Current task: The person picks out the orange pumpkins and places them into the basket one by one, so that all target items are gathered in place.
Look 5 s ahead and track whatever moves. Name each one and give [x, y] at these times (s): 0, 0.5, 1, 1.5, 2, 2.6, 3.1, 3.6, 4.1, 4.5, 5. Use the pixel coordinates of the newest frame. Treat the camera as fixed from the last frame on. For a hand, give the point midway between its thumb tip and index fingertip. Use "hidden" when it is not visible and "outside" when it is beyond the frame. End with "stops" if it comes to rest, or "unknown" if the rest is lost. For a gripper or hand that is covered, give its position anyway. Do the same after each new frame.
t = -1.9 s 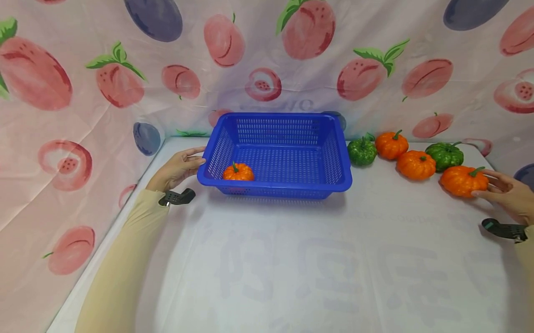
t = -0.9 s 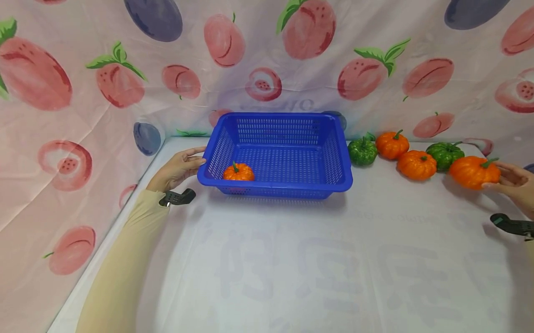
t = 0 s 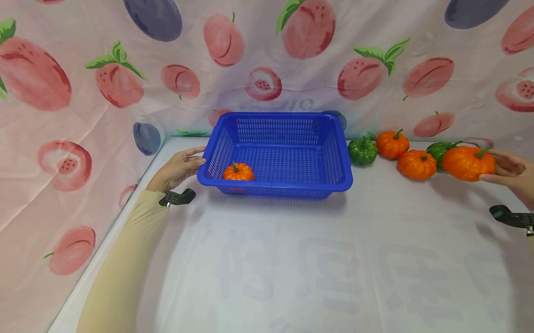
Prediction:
orange pumpkin: [468, 163] [459, 158] [454, 151] [448, 142] [443, 132] [423, 125] [410, 120] [394, 114] [374, 110] [355, 108] [340, 107]
right hand: [480, 159] [468, 152] [463, 145] [458, 136] [453, 126] [435, 119] [420, 114] [405, 109] [385, 106] [364, 102] [348, 100]

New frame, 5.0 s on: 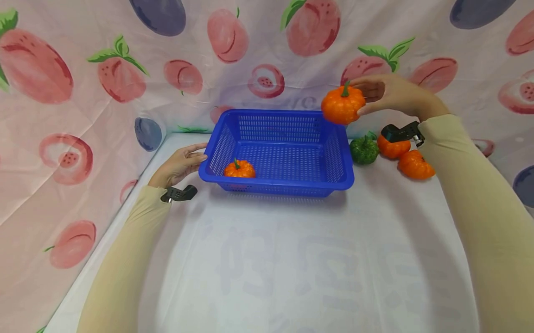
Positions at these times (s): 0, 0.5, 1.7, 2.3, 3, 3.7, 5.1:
orange pumpkin: [343, 105] [329, 103] [301, 107] [289, 112] [278, 121] [270, 127] [256, 131]
right hand: [352, 99] [338, 98] [308, 102] [295, 107] [284, 117] [276, 123] [262, 126]

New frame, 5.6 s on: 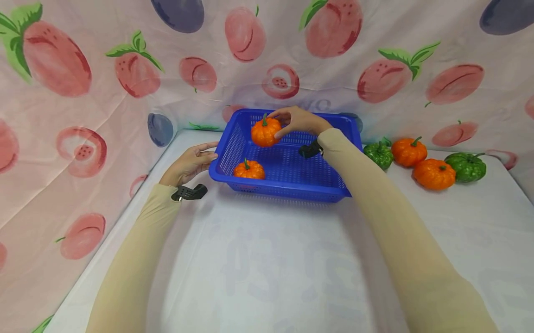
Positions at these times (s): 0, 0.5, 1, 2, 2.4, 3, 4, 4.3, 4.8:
orange pumpkin: [265, 132] [262, 135] [257, 139] [259, 146] stops
right hand: [271, 128] [267, 130] [262, 135] [263, 142] stops

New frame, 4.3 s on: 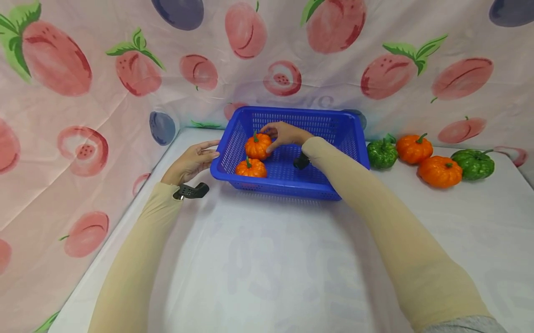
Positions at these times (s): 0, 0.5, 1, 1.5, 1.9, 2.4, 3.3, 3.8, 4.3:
right hand: [264, 143] [264, 143] [264, 144] [265, 144] [266, 143] [267, 139] [272, 129] [273, 123] [277, 118]

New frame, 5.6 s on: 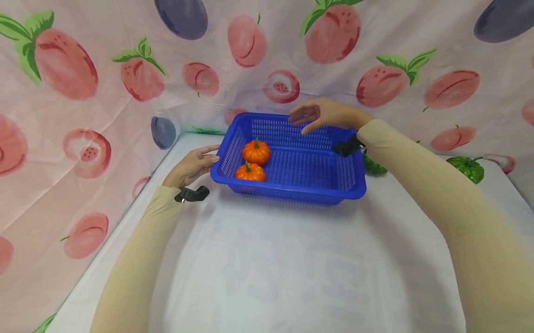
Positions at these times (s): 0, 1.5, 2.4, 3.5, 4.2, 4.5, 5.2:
right hand: [296, 125] [366, 122] [423, 122] [450, 140] [455, 157] [457, 163] [457, 169]

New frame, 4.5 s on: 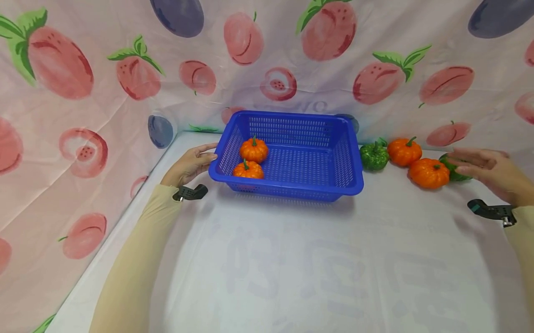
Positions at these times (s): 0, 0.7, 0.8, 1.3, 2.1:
right hand: [453, 159] [452, 165] [452, 165] [450, 167] [447, 169]

